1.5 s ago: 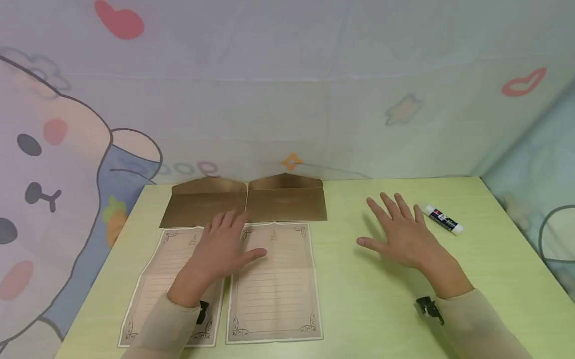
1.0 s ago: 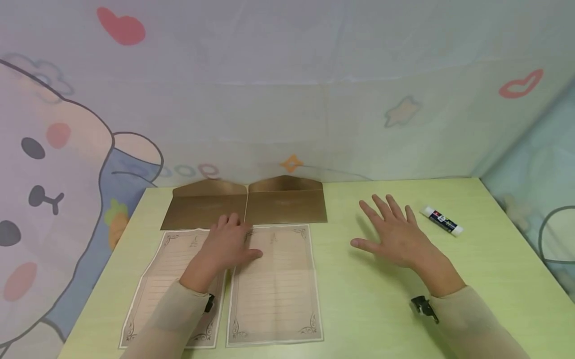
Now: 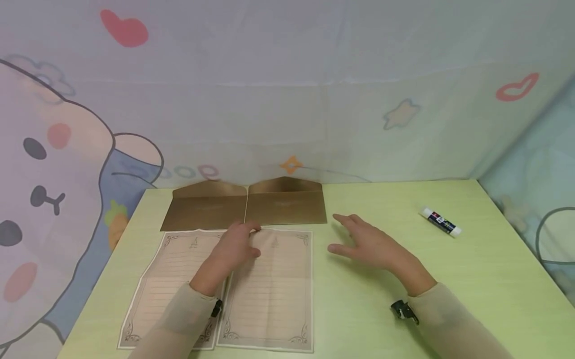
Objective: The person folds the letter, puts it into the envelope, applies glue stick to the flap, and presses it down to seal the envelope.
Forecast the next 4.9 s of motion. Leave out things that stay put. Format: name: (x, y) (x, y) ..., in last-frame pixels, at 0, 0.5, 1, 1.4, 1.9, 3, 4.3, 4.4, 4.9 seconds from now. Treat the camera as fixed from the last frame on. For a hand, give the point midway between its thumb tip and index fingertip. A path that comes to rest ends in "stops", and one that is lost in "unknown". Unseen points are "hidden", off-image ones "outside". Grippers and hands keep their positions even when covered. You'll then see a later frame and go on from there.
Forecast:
cream lined letter paper: (270, 287) (273, 277) (294, 250) (306, 234) (312, 227) (313, 234) (309, 235) (305, 237) (305, 231)
left hand: (259, 237) (255, 218) (264, 203) (275, 203) (279, 211) (278, 222) (286, 222) (285, 219) (291, 215)
right hand: (327, 228) (325, 226) (322, 226) (333, 217) (340, 208) (341, 215) (330, 215) (326, 222) (308, 249)

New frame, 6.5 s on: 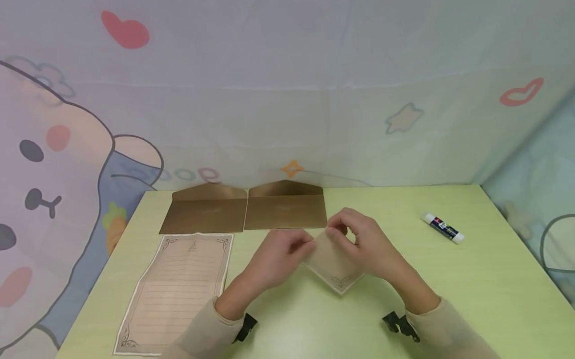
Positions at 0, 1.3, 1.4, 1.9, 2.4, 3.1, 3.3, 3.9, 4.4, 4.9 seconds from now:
cream lined letter paper: (334, 262) (311, 237) (316, 243) (315, 259) (305, 230) (324, 222) (337, 217) (355, 215) stops
gold envelope: (286, 206) (286, 206) (286, 206) (286, 206) (286, 206) (286, 206) (286, 206) (290, 207) (304, 227) (314, 255)
left hand: (312, 244) (284, 224) (289, 231) (301, 243) (291, 227) (279, 216) (269, 210) (270, 221) (277, 233) (280, 246)
right hand: (324, 229) (334, 217) (334, 216) (322, 221) (319, 221) (336, 217) (347, 214) (365, 213) stops

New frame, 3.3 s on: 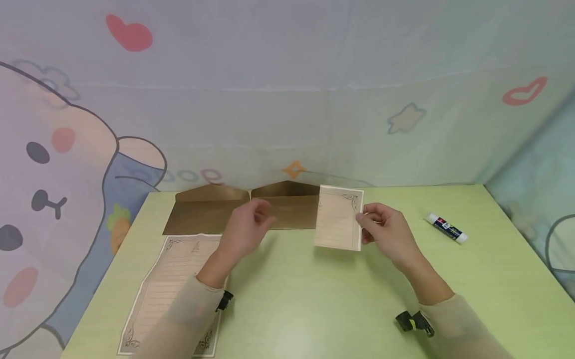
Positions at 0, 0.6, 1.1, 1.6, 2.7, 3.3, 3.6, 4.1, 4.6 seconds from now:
cream lined letter paper: (340, 217) (357, 216) (360, 215) (357, 217) (354, 218) (351, 220) (353, 217) (343, 232) (340, 236)
gold envelope: (287, 207) (294, 207) (307, 227) (317, 255) (310, 235) (315, 237) (319, 237) stops
left hand: (271, 211) (273, 222) (280, 233) (282, 247) (276, 221) (277, 214) (279, 214) (285, 216) (287, 216)
right hand: (350, 214) (368, 213) (370, 212) (367, 213) (365, 214) (362, 215) (364, 214) (353, 224) (344, 229)

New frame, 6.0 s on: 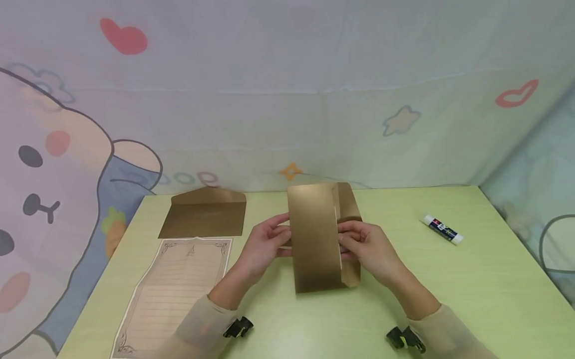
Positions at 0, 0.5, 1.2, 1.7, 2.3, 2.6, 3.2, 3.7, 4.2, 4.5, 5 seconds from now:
gold envelope: (323, 237) (323, 238) (311, 231) (294, 216) (309, 223) (312, 228) (318, 250) stops
glue stick: (443, 230) (443, 230) (443, 230) (443, 230) (443, 230) (443, 230) (443, 230) (443, 230) (443, 230) (439, 228) (433, 224)
left hand: (292, 220) (293, 222) (284, 222) (274, 221) (260, 214) (266, 223) (275, 247) (274, 246) (268, 228) (266, 222) (267, 218)
right hand: (330, 231) (330, 232) (337, 223) (332, 232) (343, 231) (350, 228) (353, 244) (353, 246) (366, 233) (393, 219) (421, 219)

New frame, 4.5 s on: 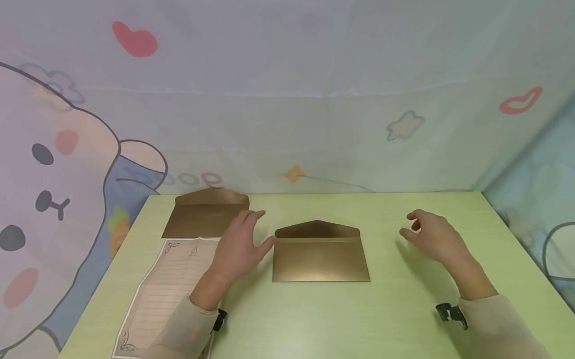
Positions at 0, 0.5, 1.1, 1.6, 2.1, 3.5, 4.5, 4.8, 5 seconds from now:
glue stick: (441, 232) (436, 228) (433, 225) (393, 220) (331, 227) (311, 235) stops
translucent glue stick cap: (428, 223) (427, 223) (425, 222) (395, 201) (345, 213) (325, 232) stops
left hand: (269, 223) (270, 219) (269, 218) (275, 218) (298, 222) (308, 233) stops
right hand: (395, 223) (423, 223) (420, 225) (382, 207) (332, 217) (317, 228) stops

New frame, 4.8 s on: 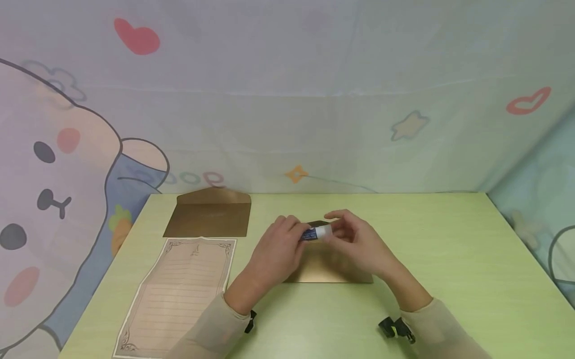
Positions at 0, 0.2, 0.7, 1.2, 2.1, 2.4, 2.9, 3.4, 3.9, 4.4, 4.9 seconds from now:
glue stick: (311, 234) (311, 236) (309, 236) (304, 231) (292, 222) (292, 221) (292, 219) (297, 221) stops
translucent glue stick cap: (327, 230) (326, 233) (328, 232) (347, 223) (410, 235) (412, 237) stops
left hand: (305, 232) (306, 233) (304, 234) (301, 230) (290, 216) (289, 215) (290, 214) (293, 216) stops
right hand: (320, 226) (321, 227) (322, 230) (340, 221) (404, 232) (405, 235) (362, 213) (309, 227) stops

